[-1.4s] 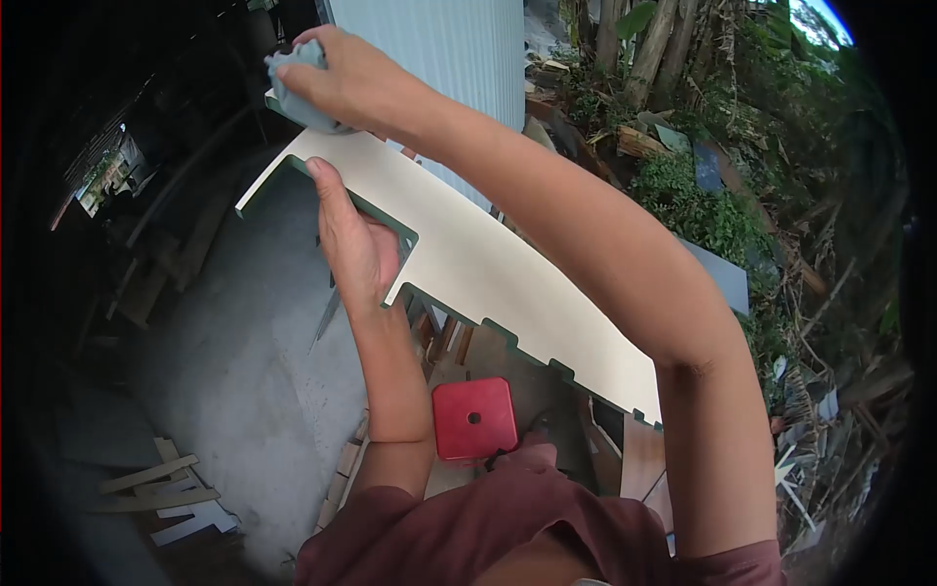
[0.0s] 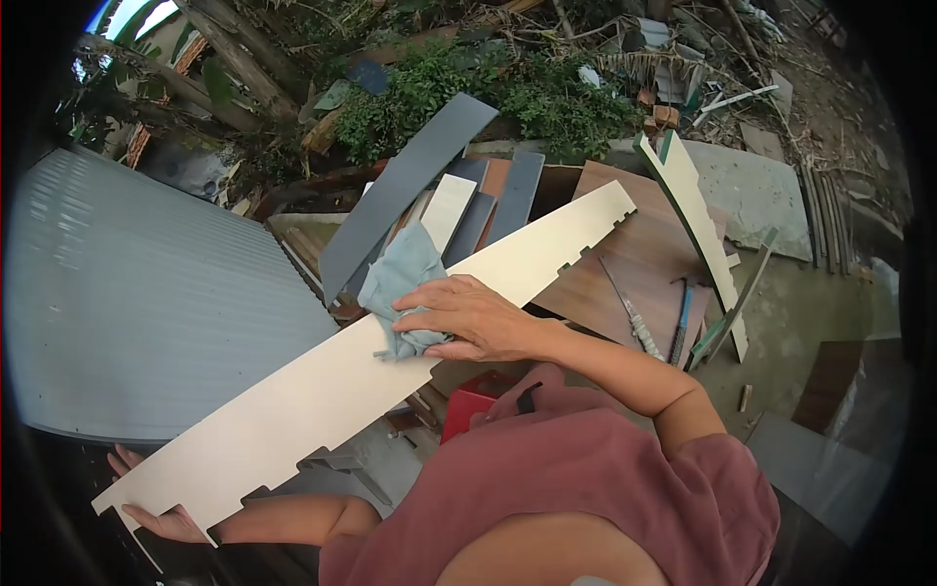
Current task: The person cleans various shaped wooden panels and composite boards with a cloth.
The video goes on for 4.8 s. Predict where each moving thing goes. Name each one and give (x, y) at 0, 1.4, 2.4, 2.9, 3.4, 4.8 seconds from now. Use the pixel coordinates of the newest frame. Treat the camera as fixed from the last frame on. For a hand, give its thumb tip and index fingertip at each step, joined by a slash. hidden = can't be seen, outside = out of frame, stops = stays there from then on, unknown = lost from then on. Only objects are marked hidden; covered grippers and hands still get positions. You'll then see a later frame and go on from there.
light blue cloth: (401, 286) (515, 199) (148, 556) (191, 488) (465, 298) (180, 496)
long cream notched panel with green edges: (373, 363) (414, 325) (258, 530) (206, 521) (369, 390) (281, 510)
left hand: (122, 500)/(113, 461) (115, 482)/(96, 452) (194, 580)/(173, 535) (182, 553)/(165, 495) (170, 527)/(160, 468) (203, 559)/(181, 543)
right hand: (438, 344)/(408, 318) (519, 224)/(516, 193) (142, 568)/(131, 555) (245, 519)/(235, 529) (505, 323)/(473, 320) (173, 507)/(167, 478)

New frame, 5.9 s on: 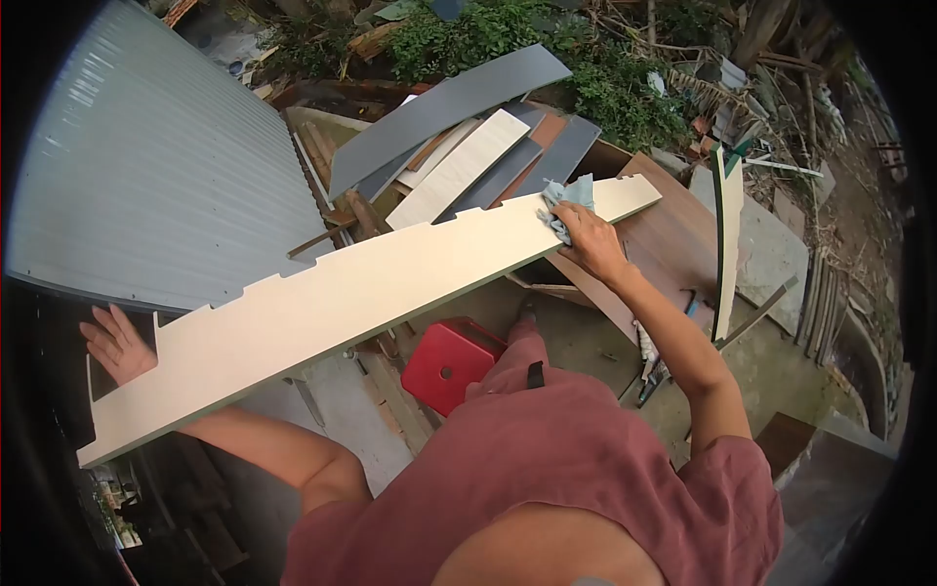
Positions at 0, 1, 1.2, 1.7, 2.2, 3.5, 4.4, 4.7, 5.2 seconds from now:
light blue cloth: (564, 205) (513, 86) (538, 105) (595, 205) (599, 58) (612, 220) (588, 126) (578, 125) (554, 39)
long cream notched panel with green edges: (381, 281) (433, 42) (464, 50) (492, 81) outside (523, 39) outside outside outside
left hand: (105, 405)/(91, 341) outside outside outside outside outside outside outside outside
right hand: (565, 247)/(558, 208) (504, 123)/(503, 90) (544, 121)/(530, 110) (591, 197)/(591, 197) (607, 57)/(601, 52) (606, 226)/(627, 213) (579, 100)/(579, 104) (568, 98)/(567, 105) (556, 32)/(564, 17)

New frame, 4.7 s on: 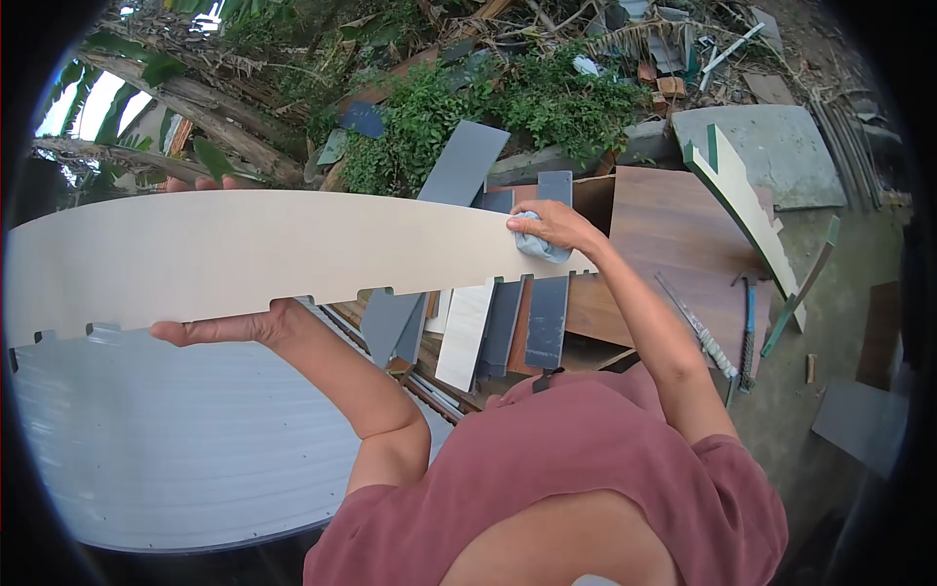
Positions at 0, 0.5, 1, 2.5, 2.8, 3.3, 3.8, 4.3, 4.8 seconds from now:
light blue cloth: (539, 240) (438, 221) (555, 254) (543, 285) (550, 249) (565, 285) (736, 361) hidden (859, 399)
long cream notched panel with green edges: (315, 246) (334, 243) (375, 268) (367, 264) (368, 274) (414, 325) (576, 329) hidden hidden
left hand: (152, 331)/(158, 205) (156, 269)/(170, 208) (171, 294)/(175, 248) (168, 285)/(169, 266) (155, 337)/(164, 269) (133, 376)/(145, 321) (104, 291)/(147, 188) unknown
right hand: (508, 226)/(516, 219) (431, 217)/(430, 175) (556, 252)/(557, 241) (532, 303)/(544, 262) (517, 299)/(508, 257) (531, 334)/(534, 312) (673, 405)/(693, 348) (860, 433)/(892, 386) (825, 433)/(853, 387)

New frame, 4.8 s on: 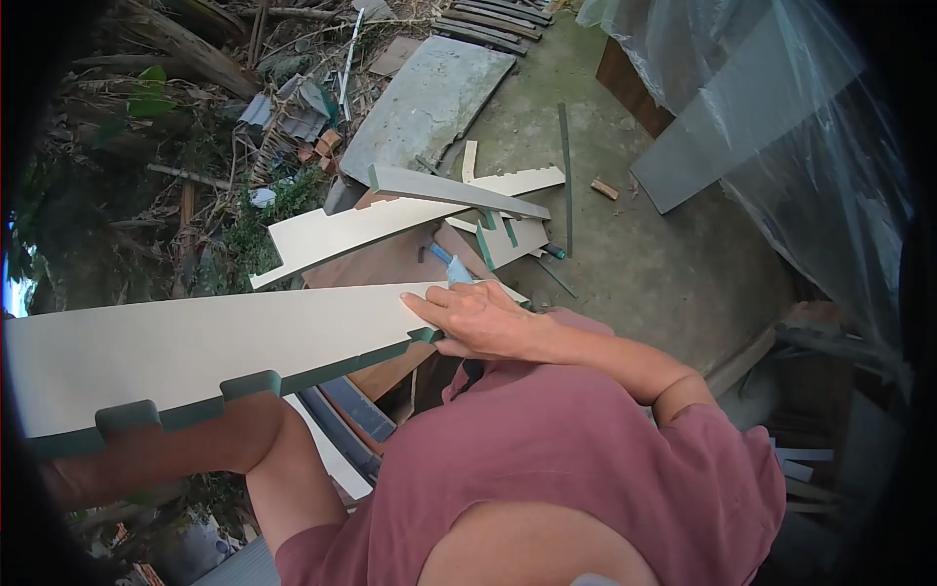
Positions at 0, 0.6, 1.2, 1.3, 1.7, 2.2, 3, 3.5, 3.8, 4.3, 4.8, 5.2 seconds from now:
light blue cloth: (458, 272) (556, 249) outside (512, 26) (494, 191) (412, 231) (465, 311) (483, 305) (489, 304) (480, 326) (436, 354) (401, 368)
long cream notched panel with green edges: (278, 340) (271, 263) outside (434, 3) (433, 145) (345, 253) (354, 294) (326, 309) (328, 311) (320, 319) (268, 349) (264, 361)
right hand: (449, 339)/(412, 294) (515, 255)/(502, 189) outside outside (468, 179)/(458, 153) (412, 275)/(375, 247) (444, 314)/(422, 282) (458, 312)/(445, 286) (462, 311)/(450, 285) (456, 333)/(446, 309) (425, 365)/(423, 340) (396, 380)/(399, 354)

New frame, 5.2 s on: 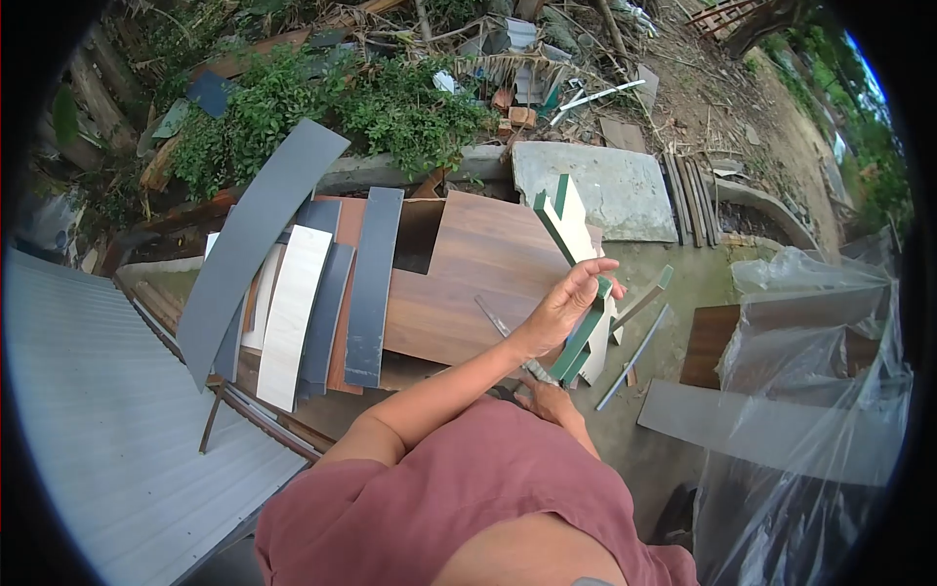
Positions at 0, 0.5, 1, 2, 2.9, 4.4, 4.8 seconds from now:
light blue cloth: (523, 393) (503, 404) (518, 421) (528, 448) (477, 420) hidden hidden
long cream notched panel with green edges: (590, 340) (570, 332) (598, 359) (623, 388) (584, 361) (627, 371) (624, 370)
left hand: (593, 280)/(618, 267) (593, 305)/(606, 257) (605, 315)/(614, 260) (586, 345)/(578, 325) (508, 360)/(512, 329) (624, 321)/(595, 265) (623, 323)/(601, 261)
right hand: (515, 399)/(525, 378) (498, 404)/(509, 387) (508, 416)/(521, 398) (524, 458)/(530, 438) (470, 429)/(478, 410) (537, 430)/(539, 414) (538, 426)/(541, 411)

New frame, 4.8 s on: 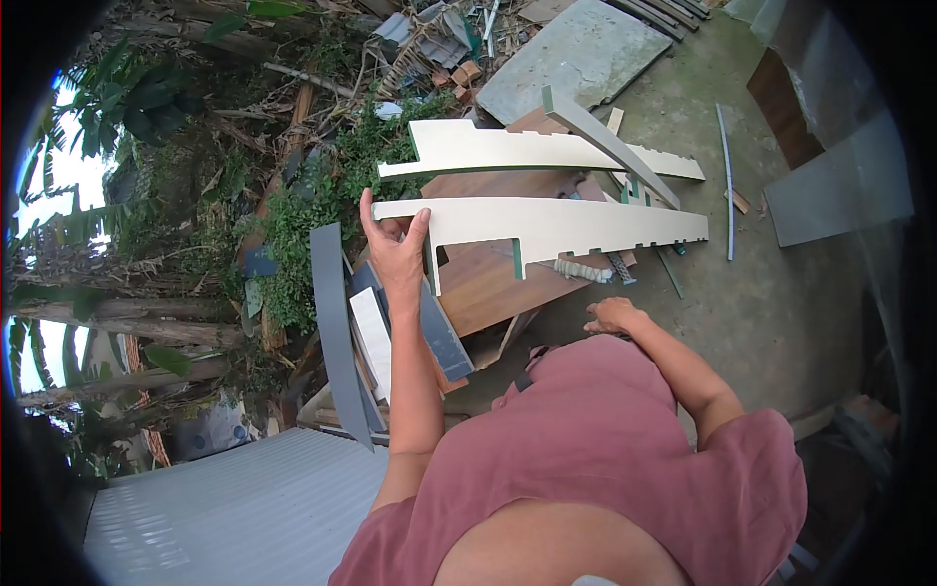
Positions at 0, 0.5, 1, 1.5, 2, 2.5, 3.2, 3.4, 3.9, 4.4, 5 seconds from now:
light blue cloth: hidden hidden (549, 340) (422, 347) (375, 304) (422, 324) (307, 336) (306, 321) (467, 292) (348, 344) (383, 325)
long cream notched panel with green edges: (545, 229) (518, 216) stops
short whitish wood-grain board: (373, 341) (373, 341) (373, 341) (373, 341) (375, 363) (364, 380) (309, 337) (317, 333) (371, 339) (304, 350) (314, 342)
left hand: (425, 210)/(368, 192) (413, 250)/(383, 233) (454, 391)/(452, 392) (411, 438)/(429, 437) (396, 429)/(414, 420) (343, 430)/(355, 425) (289, 355)/(303, 341) (290, 357)/(305, 342) (288, 367)/(304, 350) (282, 361)/(300, 336) (283, 342)/(292, 323)
right hand: (587, 330)/(591, 311) (580, 333)/(586, 314) (538, 350)/(546, 332) (399, 340)/(411, 327) (355, 301)/(363, 289) (403, 308)/(416, 301) (307, 331)/(305, 316) (307, 341)/(298, 322) (455, 288)/(465, 276) (345, 356)/(348, 330) (391, 349)/(368, 330)

